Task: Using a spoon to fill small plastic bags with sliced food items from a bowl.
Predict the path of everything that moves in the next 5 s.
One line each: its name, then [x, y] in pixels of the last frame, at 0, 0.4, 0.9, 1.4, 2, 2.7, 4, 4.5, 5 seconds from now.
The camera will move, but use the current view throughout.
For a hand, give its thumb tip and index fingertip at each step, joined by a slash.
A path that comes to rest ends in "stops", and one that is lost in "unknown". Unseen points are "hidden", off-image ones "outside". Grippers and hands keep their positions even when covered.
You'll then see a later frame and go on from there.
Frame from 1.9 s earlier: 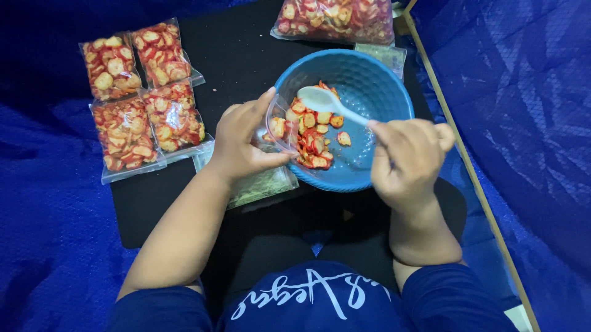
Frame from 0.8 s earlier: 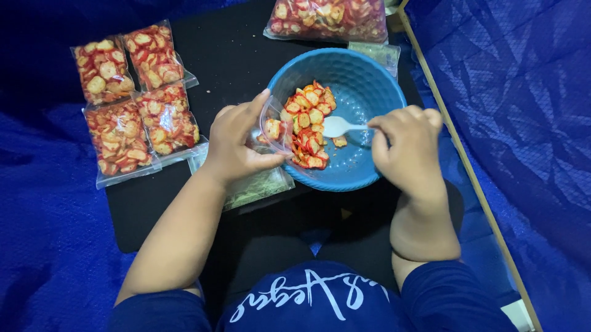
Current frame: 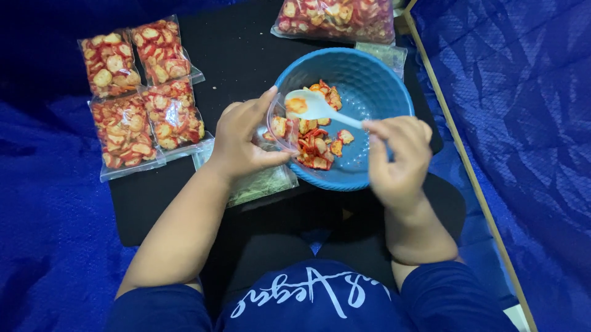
white plastic spoon: [323, 111] [352, 101] [354, 117] [346, 109] [351, 108] [353, 120] [336, 125] [334, 113] [370, 102]
right hand: [373, 133]/[359, 125] [392, 123]/[376, 114] [402, 129]/[381, 126] [387, 130]/[370, 118] [392, 124]/[377, 115] [379, 118]/[377, 125] [379, 127]/[369, 129] [378, 134]/[371, 129] [403, 120]/[398, 114]

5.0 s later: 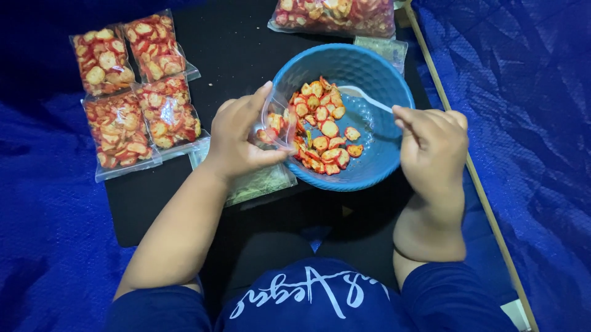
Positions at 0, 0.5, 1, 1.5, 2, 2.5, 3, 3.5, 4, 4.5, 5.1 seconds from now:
white plastic spoon: [366, 97] [330, 97] [363, 132] [319, 120] [339, 122] [350, 113] [330, 102] [367, 119] [349, 123] [377, 135] [324, 122]
small open clear plastic bag: [272, 124] [273, 124] [272, 124] [272, 125] [272, 125] [273, 125] [273, 126] [238, 108] [269, 120] stops
left hand: [292, 152]/[271, 82] [293, 153]/[271, 83] [293, 153]/[271, 83] [291, 154]/[271, 85] [291, 154]/[272, 86] [291, 154]/[271, 85] [293, 154]/[272, 85] [273, 136]/[217, 63] [295, 152]/[260, 76] [293, 150]/[266, 80] [292, 150]/[268, 80]
right hand: [399, 115]/[394, 109] [373, 126]/[351, 113] [412, 135]/[393, 136] [368, 144]/[347, 138] [382, 130]/[370, 128] [409, 120]/[394, 108] [381, 138]/[364, 136] [403, 122]/[403, 120] [374, 135]/[374, 129] [391, 123]/[394, 128] [350, 150]/[344, 140]

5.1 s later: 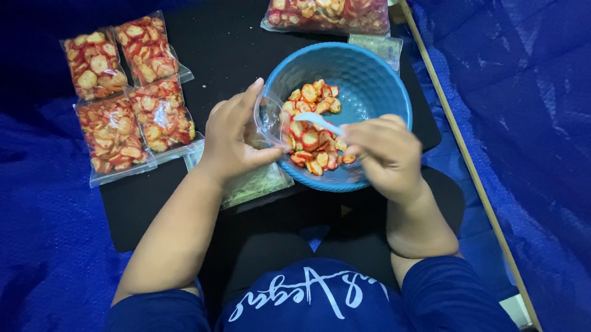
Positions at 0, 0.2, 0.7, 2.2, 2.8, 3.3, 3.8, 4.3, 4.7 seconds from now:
white plastic spoon: [319, 121] [322, 124] [342, 133] [348, 131] [341, 115] [348, 115] [349, 123] [353, 148] [359, 134]
right hand: [346, 148]/[340, 139] [351, 150]/[344, 144] [380, 129]/[374, 130] [388, 100]/[377, 117] [425, 123]/[398, 123] [399, 147]/[385, 133] [407, 110]/[388, 125] [384, 110]/[377, 129] [438, 91]/[413, 112]

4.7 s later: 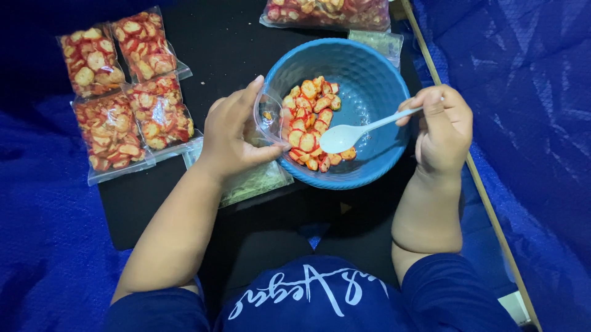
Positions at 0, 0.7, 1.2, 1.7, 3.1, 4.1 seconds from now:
white plastic spoon: [358, 131] [334, 146] [327, 146] [330, 147] [341, 128] [336, 137]
right hand: [438, 88]/[414, 108] [376, 119]/[364, 132] [366, 128]/[359, 141] [380, 116]/[369, 129] [400, 107]/[384, 122] [386, 109]/[376, 119]

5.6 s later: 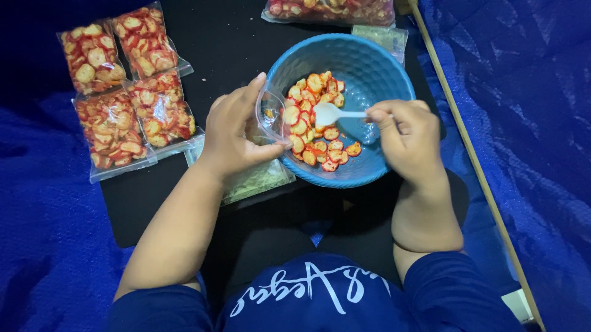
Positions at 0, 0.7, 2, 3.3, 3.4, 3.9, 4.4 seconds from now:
right hand: [375, 110]/[368, 117] [364, 118]/[364, 117] [379, 112]/[370, 107] [388, 109]/[376, 106] [388, 111]/[376, 106] [377, 110]/[367, 104] [370, 121]/[364, 125]

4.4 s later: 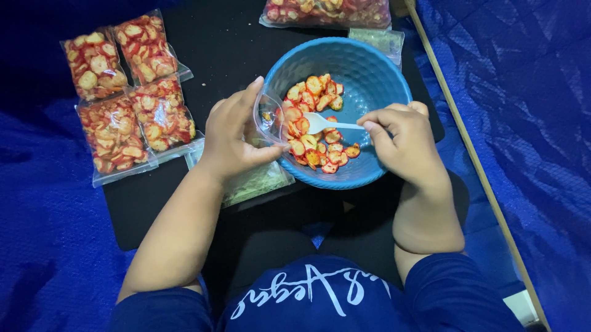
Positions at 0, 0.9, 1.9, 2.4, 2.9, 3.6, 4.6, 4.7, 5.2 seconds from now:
white plastic spoon: [328, 124] [333, 117] [338, 112] [361, 96] [347, 113] [316, 120] [298, 118] [294, 119] [345, 102]
small open clear plastic bag: [267, 118] [267, 118] [267, 119] [266, 119] [267, 119] [266, 122] [268, 126] [266, 127] [236, 124]
left hand: [288, 148]/[263, 76] [288, 147]/[264, 77] [288, 149]/[264, 77] [287, 149]/[263, 77] [289, 150]/[263, 77] [289, 149]/[263, 78] [291, 149]/[262, 80] [291, 149]/[262, 80] [267, 153]/[217, 76]
right hand: [368, 123]/[362, 126] [383, 120]/[375, 122] [373, 119]/[370, 117] [391, 107]/[389, 106] [396, 106]/[388, 110] [368, 125]/[361, 123] [345, 130]/[339, 126] [340, 133]/[335, 129] [392, 119]/[392, 112]

